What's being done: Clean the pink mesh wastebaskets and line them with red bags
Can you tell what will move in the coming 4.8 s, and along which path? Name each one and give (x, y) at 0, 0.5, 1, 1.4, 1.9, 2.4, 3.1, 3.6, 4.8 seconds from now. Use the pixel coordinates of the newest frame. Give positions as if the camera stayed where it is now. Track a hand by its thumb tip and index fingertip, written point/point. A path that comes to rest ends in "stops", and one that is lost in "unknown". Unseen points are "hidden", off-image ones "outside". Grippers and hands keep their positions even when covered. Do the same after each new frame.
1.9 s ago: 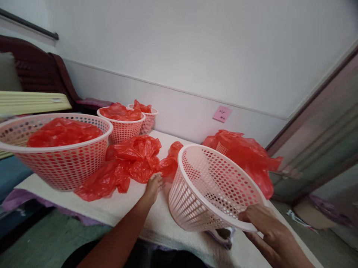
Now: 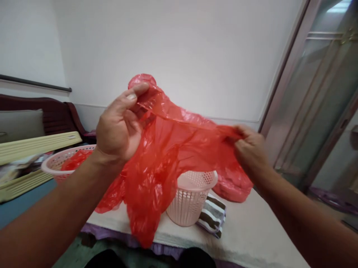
pink mesh wastebasket: (188, 197) (188, 197) (188, 197) (188, 197) (188, 197) (188, 197) (188, 197) (188, 197) (195, 182)
red plastic bag: (165, 153) (185, 179) (198, 141) (201, 192) (183, 182) (213, 97) (187, 168) (178, 173) (188, 199)
left hand: (133, 97)/(145, 88) (180, 128)/(179, 129) (186, 116)/(186, 109) (193, 187)/(196, 179) (185, 148)/(184, 150) (180, 106)/(184, 98) (168, 154)/(166, 158) (149, 187)/(148, 187) (193, 222)/(186, 222)
right hand: (230, 140)/(223, 133) (224, 146)/(227, 150) (259, 114)/(253, 114) (225, 143)/(224, 146) (208, 156)/(208, 155) (245, 115)/(240, 114) (217, 164)/(208, 159) (214, 178)/(207, 176) (221, 191)/(216, 178)

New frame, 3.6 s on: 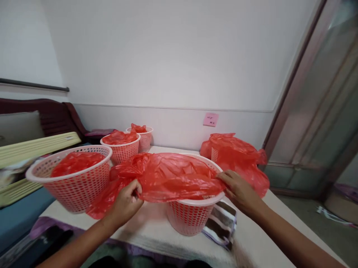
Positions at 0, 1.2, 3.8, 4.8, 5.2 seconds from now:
pink mesh wastebasket: (191, 203) (189, 197) (186, 208) (198, 232) (192, 228)
red plastic bag: (176, 179) (188, 212) (174, 219) (200, 245) (189, 242)
left hand: (142, 196)/(140, 196) (195, 242)/(186, 242) unknown
right hand: (222, 183)/(213, 180) (231, 201)/(223, 184) (226, 207)/(221, 207) unknown

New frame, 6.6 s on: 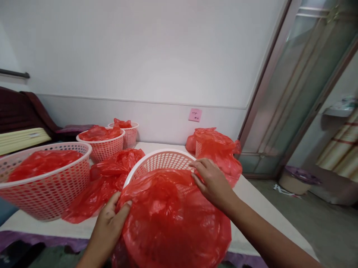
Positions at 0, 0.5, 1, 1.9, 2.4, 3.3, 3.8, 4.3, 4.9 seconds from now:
pink mesh wastebasket: (171, 205) (163, 196) (167, 201) (166, 203) (165, 200) hidden hidden (166, 192) (167, 193)
red plastic bag: (173, 218) (161, 209) (164, 209) (162, 204) (157, 201) hidden hidden (162, 177) (159, 178)
left hand: (130, 196)/(127, 194) (130, 183)/(130, 182) (138, 185)/(137, 183) (158, 152)/(154, 157) (155, 144)/(152, 148) unknown
right hand: (194, 175)/(188, 170) (195, 176)/(190, 168) (191, 160)/(193, 163) (191, 159)/(194, 164) (190, 155)/(192, 160) unknown

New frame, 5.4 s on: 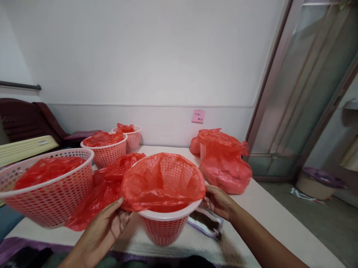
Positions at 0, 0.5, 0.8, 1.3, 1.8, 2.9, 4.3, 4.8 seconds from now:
red plastic bag: (163, 184) (162, 182) (161, 183) (160, 184) (162, 191) stops
left hand: (125, 203)/(125, 198) (123, 207)/(126, 204) (126, 204)/(126, 205) (117, 209)/(116, 209) (136, 214)/(133, 220) (133, 213)/(133, 214) (163, 231)/(157, 225) (159, 226)/(158, 224)
right hand: (200, 189)/(200, 188) (206, 179)/(203, 184) (203, 184)/(201, 186) (201, 185)/(202, 189) unknown

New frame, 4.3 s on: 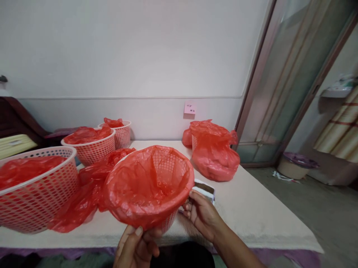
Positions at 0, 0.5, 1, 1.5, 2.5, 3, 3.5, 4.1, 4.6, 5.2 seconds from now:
pink mesh wastebasket: (152, 192) (150, 192) (161, 199) (158, 208) (131, 219) (136, 217) (163, 202) (150, 207) (154, 204) (144, 202)
red plastic bag: (149, 186) (147, 185) (162, 200) (158, 210) (131, 220) (136, 217) (156, 203) (154, 203) (158, 201) (148, 198)
right hand: (186, 191)/(188, 196) (197, 174)/(197, 179) (190, 180)/(187, 173) (189, 194)/(191, 182) (183, 194)/(182, 181) (181, 194)/(182, 180) (190, 184)/(190, 176) (191, 183)/(190, 177) (192, 182)/(190, 177) (184, 180)/(184, 180)

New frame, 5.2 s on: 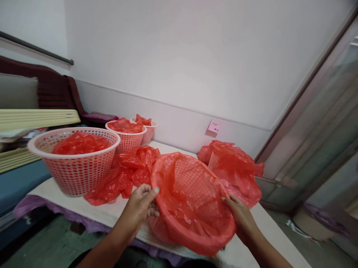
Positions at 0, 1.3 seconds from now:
red plastic bag: (191, 202) (183, 191)
left hand: (161, 186)/(155, 196) (163, 203)/(160, 212)
right hand: (221, 196)/(219, 196) (202, 222)/(197, 215)

